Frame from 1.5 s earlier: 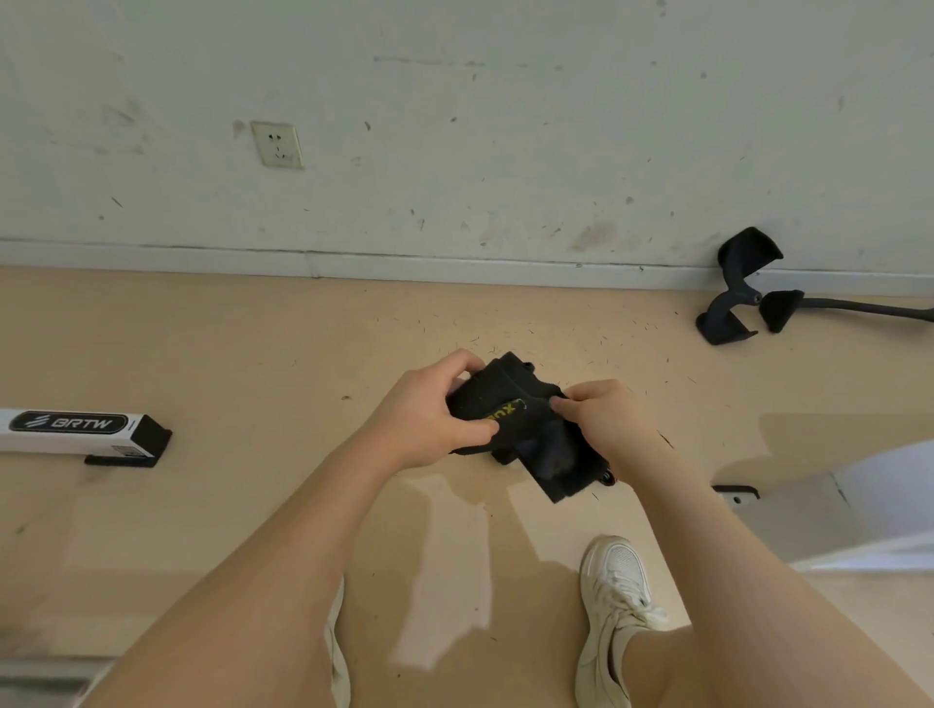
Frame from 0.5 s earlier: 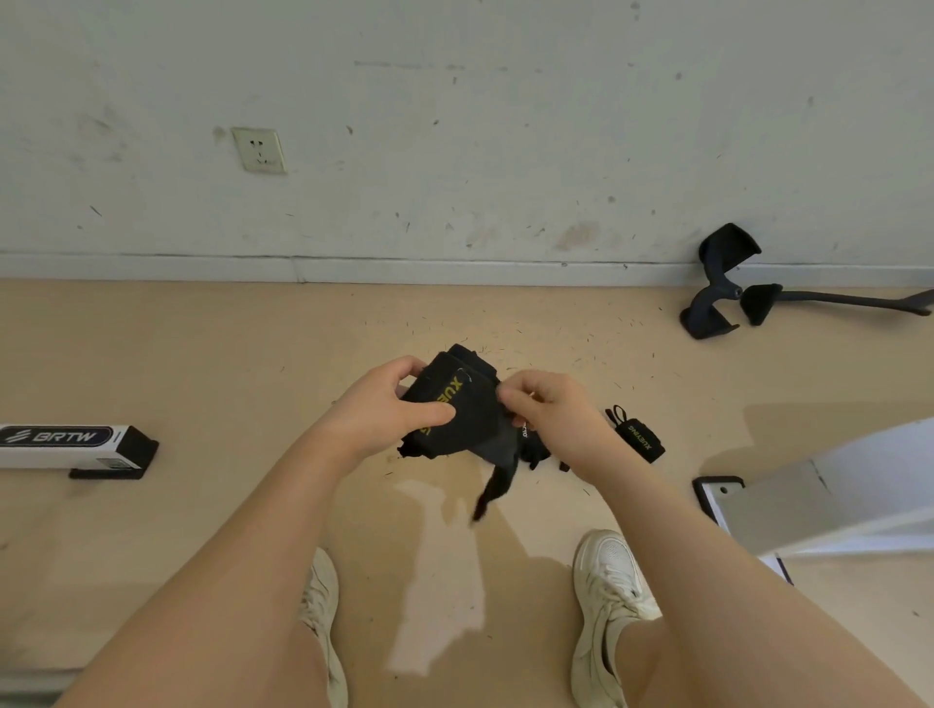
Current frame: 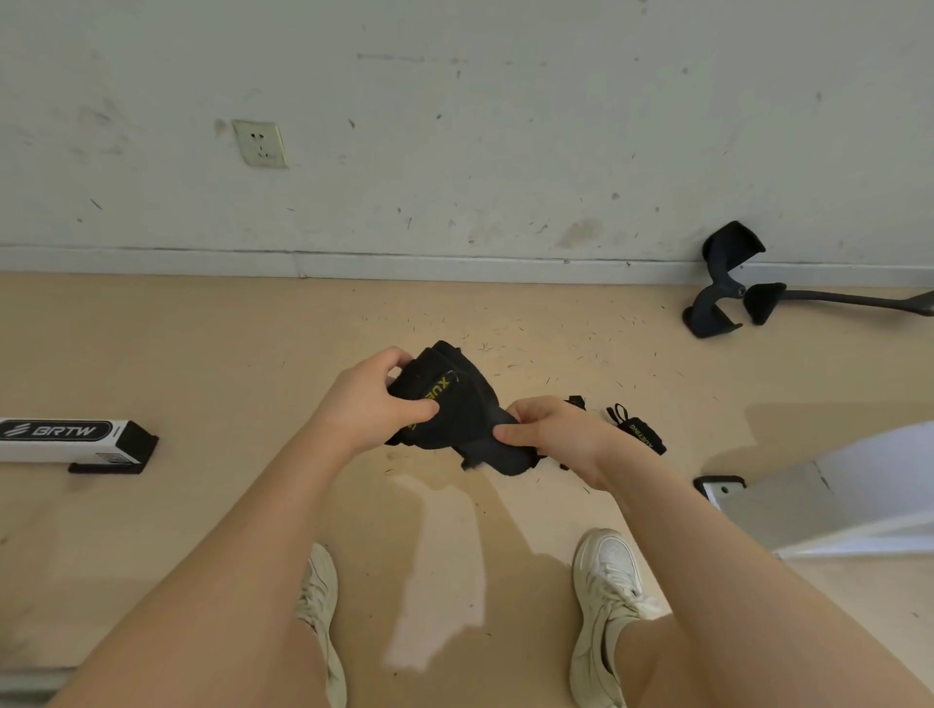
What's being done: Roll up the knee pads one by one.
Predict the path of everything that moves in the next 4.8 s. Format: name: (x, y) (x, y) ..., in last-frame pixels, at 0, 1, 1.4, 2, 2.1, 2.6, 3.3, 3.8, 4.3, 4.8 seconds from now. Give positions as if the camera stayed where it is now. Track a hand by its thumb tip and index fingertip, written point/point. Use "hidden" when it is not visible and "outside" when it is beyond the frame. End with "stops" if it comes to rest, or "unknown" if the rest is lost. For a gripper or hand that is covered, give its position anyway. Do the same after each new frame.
black knee pad with yellow lettering: (452, 404) (486, 425) (490, 424) (490, 392) (493, 397) (496, 407) (491, 399) (508, 411) (506, 390) (505, 383)
left hand: (435, 402)/(427, 373) (464, 379)/(451, 392) (464, 394)/(486, 377) (484, 403)/(463, 341) (484, 411)/(467, 344) (495, 409)/(473, 356) (481, 407)/(453, 347) (489, 396)/(472, 352) (489, 392)/(461, 353) (482, 375)/(473, 349)
right hand: (495, 430)/(500, 440) (484, 428)/(480, 352) (491, 410)/(528, 346) (514, 367)/(498, 381) (515, 366)/(493, 387) (511, 365)/(506, 368) (519, 364)/(505, 354) (530, 344)/(507, 382) (523, 362)/(521, 345) (506, 401)/(515, 363)

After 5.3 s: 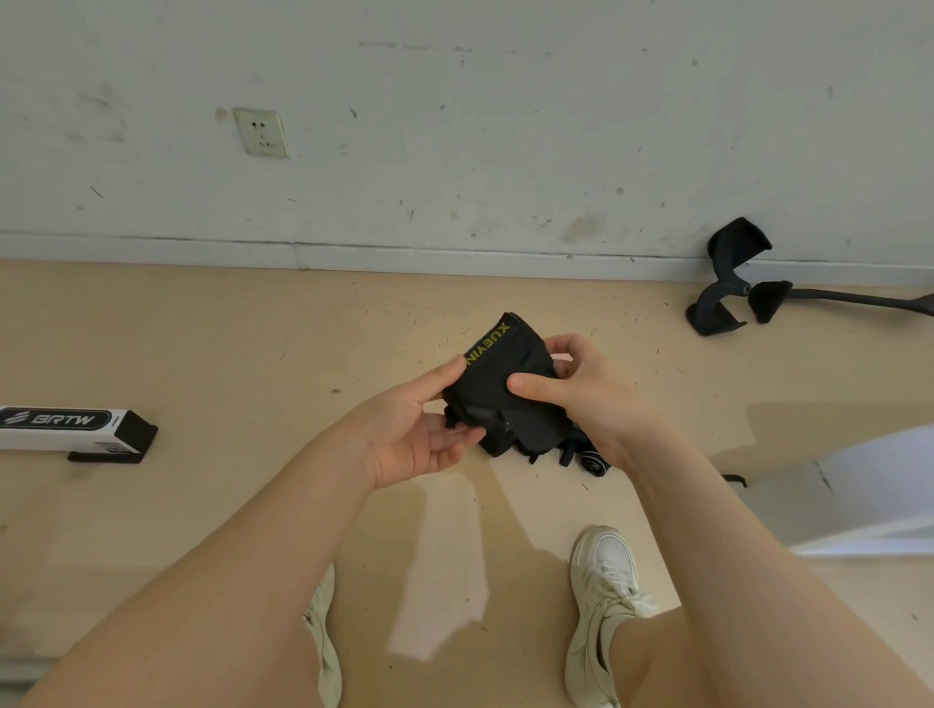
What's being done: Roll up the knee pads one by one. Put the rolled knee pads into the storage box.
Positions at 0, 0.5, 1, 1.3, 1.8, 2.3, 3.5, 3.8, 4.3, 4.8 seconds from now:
black knee pad with yellow lettering: (506, 382) (484, 362) (496, 352) (510, 365) (521, 344) (485, 360) (453, 196) outside outside hidden
black knee pad with white and yellow logo: (496, 444) (496, 444) (496, 444) (496, 444) (496, 444) (496, 444) (559, 249) outside outside hidden
left hand: (476, 366)/(481, 389) (464, 366)/(456, 360) (467, 359)/(480, 366) (482, 347)/(484, 336) (511, 365)/(498, 312) (520, 365)/(484, 364) (478, 176)/(436, 198) outside outside unknown
right hand: (503, 380)/(527, 349) (498, 370)/(527, 344) (507, 346)/(484, 357) (504, 349)/(498, 352) (552, 338)/(531, 332) (529, 380)/(508, 364) (538, 207)/(572, 209) outside unknown

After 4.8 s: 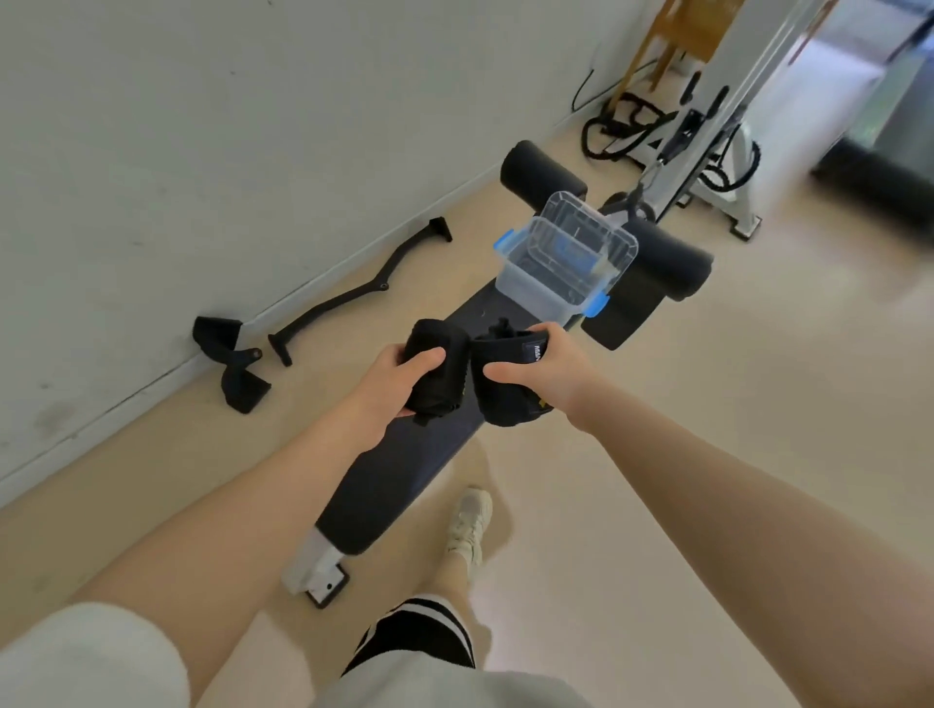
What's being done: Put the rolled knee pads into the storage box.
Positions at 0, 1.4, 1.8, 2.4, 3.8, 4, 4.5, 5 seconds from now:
black knee pad with yellow lettering: (436, 366) (558, 287) (559, 293) (558, 296) hidden hidden hidden hidden
black knee pad with white and yellow logo: (509, 375) (570, 263) (573, 283) (566, 289) hidden hidden hidden hidden
left hand: (439, 348)/(430, 348) (570, 283)/(539, 276) (567, 308)/(560, 305) (562, 314)/(549, 307) (434, 604)/(404, 585) (314, 707)/(285, 683) outside (78, 630)/(72, 615)
right hand: (483, 362)/(517, 335) (565, 262)/(565, 241) (569, 272)/(563, 259) (575, 286)/(550, 263) (431, 486)/(436, 488) (343, 544)/(348, 546) (114, 595)/(127, 599) (162, 588)/(175, 578)

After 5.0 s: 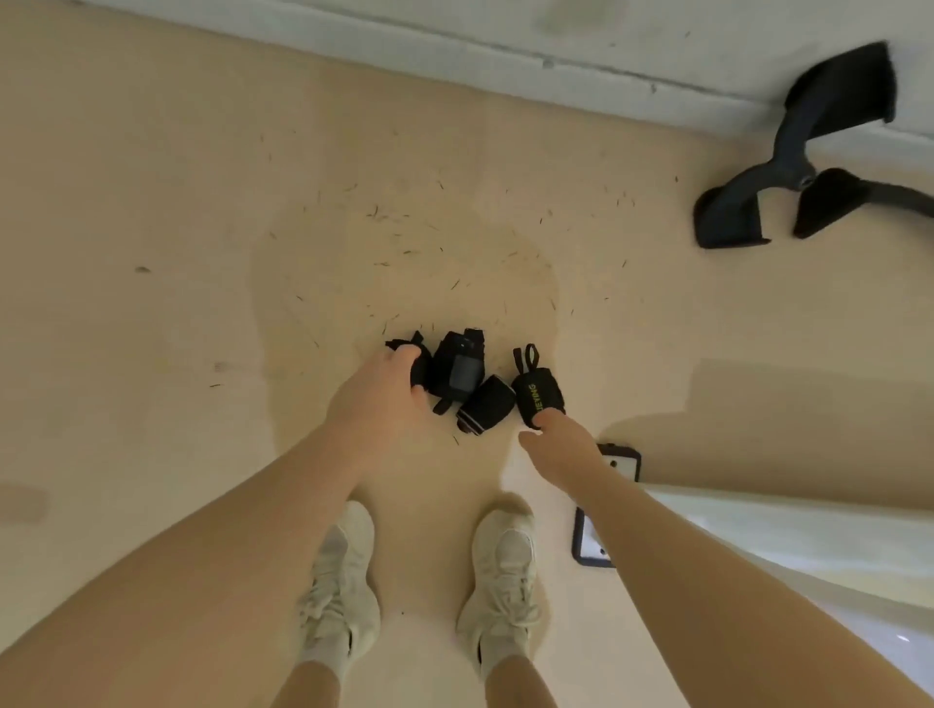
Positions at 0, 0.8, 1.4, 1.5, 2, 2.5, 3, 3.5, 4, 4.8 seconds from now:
black knee pad with gray patch: (457, 366) (459, 364) hidden hidden hidden hidden hidden outside outside outside
black knee pad with loops: (539, 396) (554, 409) hidden hidden hidden hidden hidden outside outside outside
left hand: (416, 379)/(413, 337) (480, 379)/(443, 343) unknown
right hand: (526, 429)/(532, 418) (532, 409)/(568, 389) unknown

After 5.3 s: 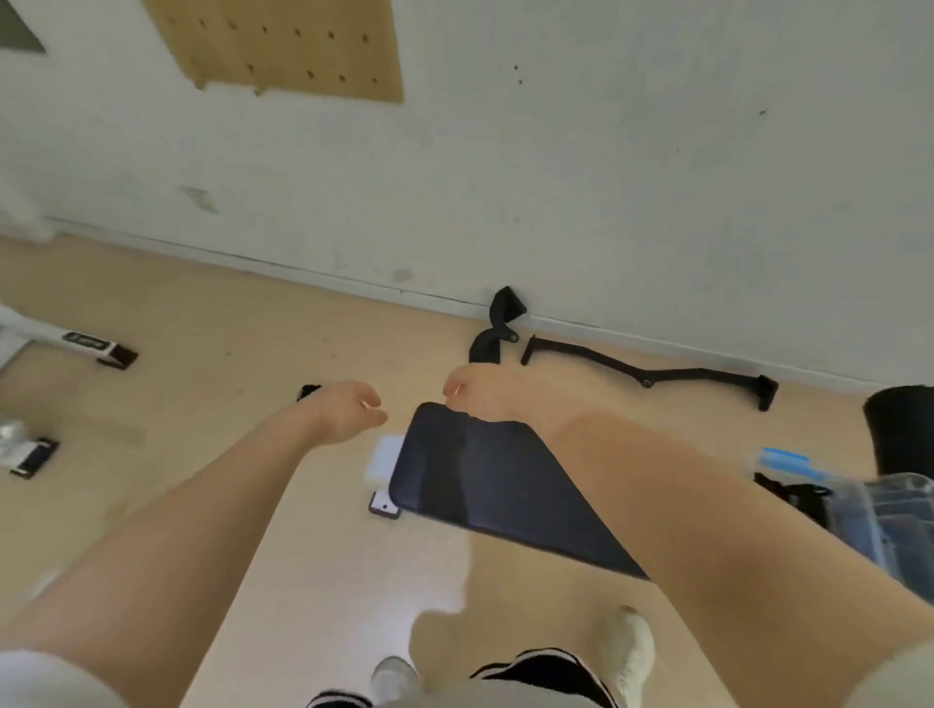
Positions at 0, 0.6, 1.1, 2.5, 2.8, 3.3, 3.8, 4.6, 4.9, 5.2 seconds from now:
black knee pad with white lettering: (309, 391) (309, 391) (309, 391) (260, 200) (289, 220) (560, 400) (785, 466) (803, 563) (771, 550) (765, 542)
black knee pad with gray stripes: (335, 421) (335, 421) (335, 421) (278, 209) (310, 271) (646, 514) outside (866, 508) (816, 510) (796, 514)
left hand: (383, 417)/(376, 414) (222, 350)/(221, 322) (259, 382)/(263, 375) (251, 201)/(266, 172) (280, 225)/(306, 177) (561, 424)/(578, 357) (790, 490)/(783, 442) (781, 564)/(813, 533) (762, 556)/(788, 556) (771, 597)/(776, 544)
right hand: (450, 397)/(449, 399) (312, 373)/(303, 370) (305, 395)/(313, 394) (267, 205)/(307, 198) (295, 259)/(353, 259) (626, 486)/(700, 505) (920, 577)/outside (857, 518)/(865, 482) (803, 516)/(815, 491) (797, 515)/(802, 495)

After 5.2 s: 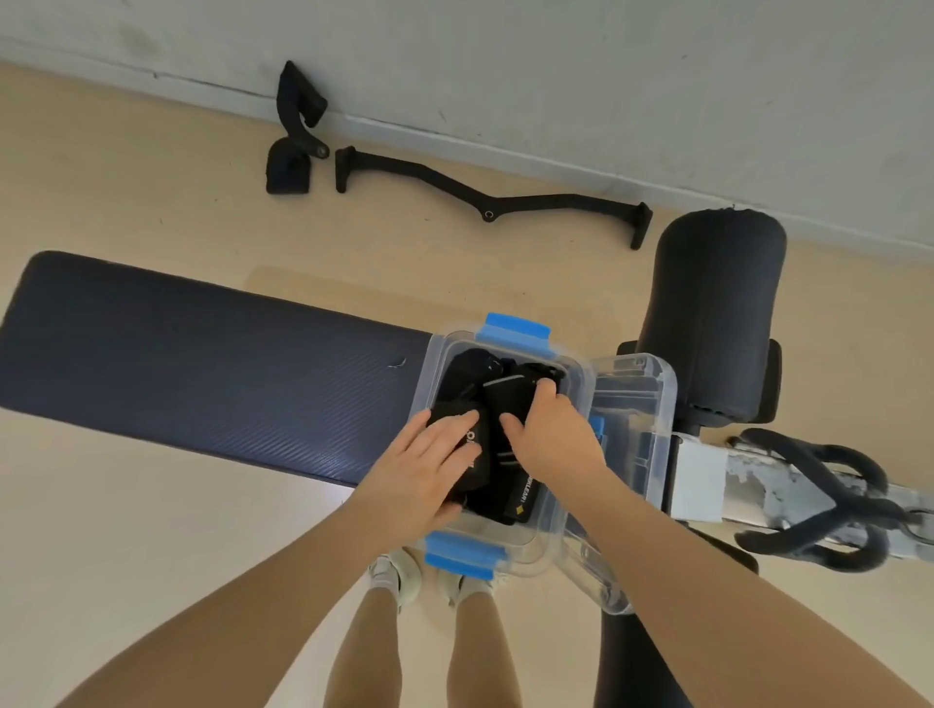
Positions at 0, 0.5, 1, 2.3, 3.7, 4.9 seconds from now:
black knee pad with gray stripes: (509, 409) (514, 412) (517, 439) hidden hidden hidden
clear storage box with blue latches: (492, 442) (492, 442) (492, 442) (492, 442) (474, 450) (450, 446)
clear box lid with blue handle: (628, 453) (628, 453) (628, 453) (548, 464) (477, 440) (454, 439)
left hand: (443, 516)/(468, 451) (428, 493)/(460, 405) (444, 499)/(470, 418) (451, 392)/(464, 377) (425, 462)/(413, 450) (439, 488)/(469, 407)
right hand: (509, 409)/(538, 378) (518, 450)/(509, 363) (496, 475)/(500, 412) (502, 407)/(542, 369) (532, 384)/(542, 352) (526, 439)/(589, 391)

